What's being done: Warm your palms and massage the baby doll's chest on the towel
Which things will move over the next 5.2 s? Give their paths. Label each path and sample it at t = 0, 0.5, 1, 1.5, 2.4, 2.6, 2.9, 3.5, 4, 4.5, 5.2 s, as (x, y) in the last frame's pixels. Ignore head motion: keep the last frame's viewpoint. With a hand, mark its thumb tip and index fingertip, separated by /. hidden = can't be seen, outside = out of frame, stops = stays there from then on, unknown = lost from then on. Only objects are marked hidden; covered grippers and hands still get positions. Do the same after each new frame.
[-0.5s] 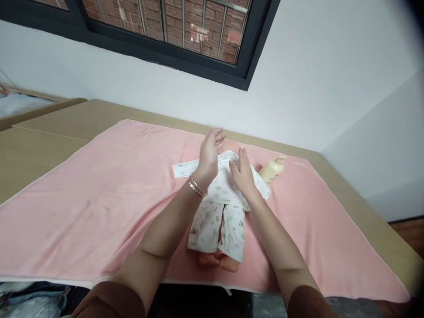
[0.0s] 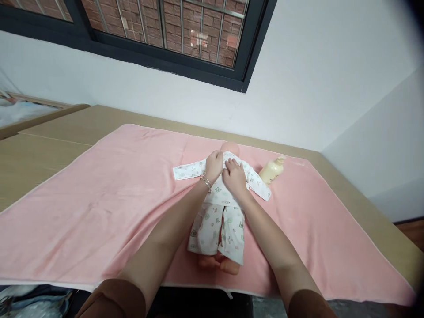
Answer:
left hand: (221, 152)/(225, 157) (226, 158)/(230, 160) (225, 161)/(227, 159) stops
right hand: (227, 169)/(224, 161) (230, 168)/(227, 160) (231, 164)/(230, 159) (232, 164)/(234, 157) (232, 165)/(232, 160) stops

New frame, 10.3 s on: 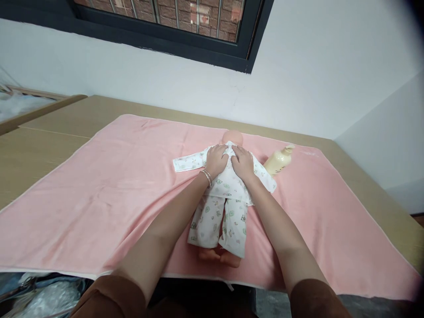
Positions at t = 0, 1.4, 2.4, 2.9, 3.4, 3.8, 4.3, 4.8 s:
right hand: (234, 156)/(231, 147) (236, 156)/(235, 147) (237, 156)/(232, 149) (236, 156)/(234, 147) (238, 156)/(235, 153) (238, 156)/(236, 148) (241, 156)/(236, 148) (236, 156)/(242, 141)

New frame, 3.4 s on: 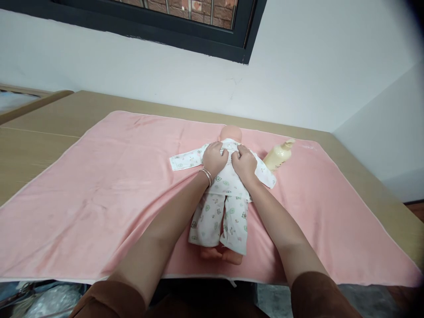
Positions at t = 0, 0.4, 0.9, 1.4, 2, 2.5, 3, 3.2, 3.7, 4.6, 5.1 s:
left hand: (223, 150)/(225, 146) (224, 150)/(224, 144) (223, 149)/(224, 144) (222, 145)/(225, 145) (222, 143)/(225, 145) (222, 144)/(225, 145) (222, 146)/(224, 143) (222, 146)/(224, 143) (275, 147)/(281, 151) (241, 147)/(251, 147) (235, 144)/(247, 143)
right hand: (237, 152)/(234, 149) (237, 152)/(235, 143) (240, 153)/(235, 144) (235, 152)/(241, 136) (232, 153)/(232, 140) (233, 152)/(233, 141) (230, 157)/(228, 147) (248, 158)/(244, 143) (287, 149)/(281, 139) unknown

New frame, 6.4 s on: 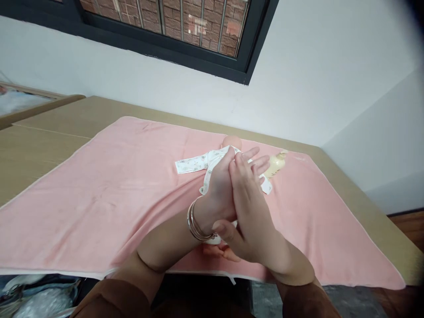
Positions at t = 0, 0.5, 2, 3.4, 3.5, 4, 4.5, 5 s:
left hand: (236, 145)/(261, 144) (211, 133)/(233, 126) (235, 141)/(258, 140) (225, 151)/(228, 148) (226, 151)/(229, 148) (224, 151)/(227, 147) (228, 152)/(227, 148) (227, 155)/(230, 151)
right hand: (206, 229)/(235, 160) (217, 207)/(222, 158) (218, 222)/(218, 171) (237, 167)/(236, 158) (240, 164)/(239, 156) (230, 169)/(224, 160) (230, 155)/(230, 151) (238, 157)/(235, 154)

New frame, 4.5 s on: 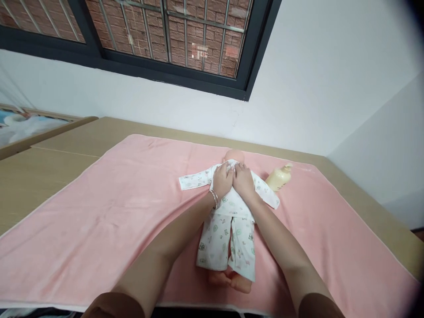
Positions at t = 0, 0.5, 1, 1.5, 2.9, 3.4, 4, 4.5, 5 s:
right hand: (235, 170)/(234, 165) (242, 172)/(239, 168) (239, 172)/(237, 164) (239, 172)/(238, 173) stops

